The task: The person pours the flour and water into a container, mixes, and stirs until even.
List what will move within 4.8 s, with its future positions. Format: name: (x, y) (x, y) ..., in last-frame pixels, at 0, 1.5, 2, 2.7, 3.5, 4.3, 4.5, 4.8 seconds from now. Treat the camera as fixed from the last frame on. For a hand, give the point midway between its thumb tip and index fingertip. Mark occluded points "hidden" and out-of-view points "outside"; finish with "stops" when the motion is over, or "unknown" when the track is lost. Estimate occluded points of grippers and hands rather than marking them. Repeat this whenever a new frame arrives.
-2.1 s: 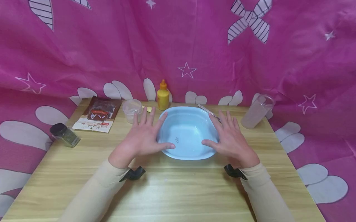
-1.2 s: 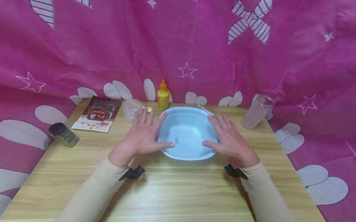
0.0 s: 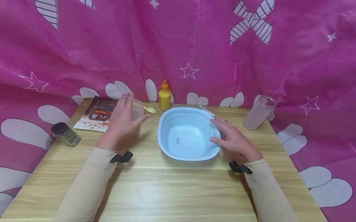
small clear plastic flour jar: (136, 110) (135, 111) (135, 111) (139, 107) (151, 105) (167, 111) (172, 112) (176, 115)
left hand: (136, 104) (130, 106) (130, 108) (135, 104) (146, 103) (163, 109) (166, 111) (172, 114)

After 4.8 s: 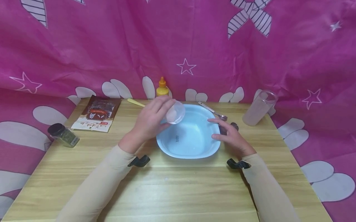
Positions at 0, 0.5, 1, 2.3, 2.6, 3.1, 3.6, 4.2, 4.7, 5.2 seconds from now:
small clear plastic flour jar: (173, 113) (178, 115) (178, 116) (179, 113) (179, 113) (180, 113) (181, 113) (181, 112) hidden hidden
left hand: (169, 112) (176, 115) (179, 116) (181, 118) stops

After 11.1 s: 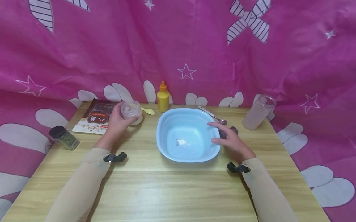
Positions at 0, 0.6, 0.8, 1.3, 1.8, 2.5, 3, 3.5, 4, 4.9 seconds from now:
left hand: (126, 109) (126, 111) (126, 111) (125, 108) (123, 104) (127, 101) (143, 107) (154, 120) (157, 128) (158, 131)
right hand: (206, 132) (207, 132) (207, 132) (207, 132) (207, 132) (207, 131) (214, 125) (226, 118) (241, 118) (257, 119)

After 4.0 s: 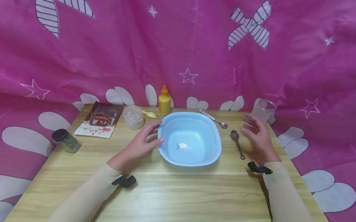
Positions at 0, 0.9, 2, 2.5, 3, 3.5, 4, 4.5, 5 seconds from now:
tall translucent water cup: (262, 114) (262, 114) (260, 117) (259, 117) (260, 117) (259, 115) (248, 116) (237, 122) (230, 123)
right hand: (241, 122) (257, 123) (260, 112) (257, 112) (258, 112) (256, 110) (244, 111) (233, 117) (226, 122)

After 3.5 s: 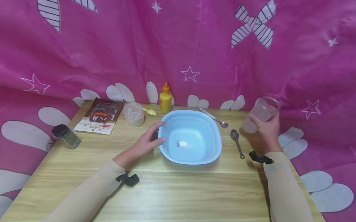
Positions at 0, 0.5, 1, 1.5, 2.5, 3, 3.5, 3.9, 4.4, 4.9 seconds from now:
tall translucent water cup: (260, 115) (250, 115) (239, 121) (232, 122) (226, 124) (225, 126) stops
right hand: (257, 110) (245, 111) (234, 116) (227, 121) (223, 126) stops

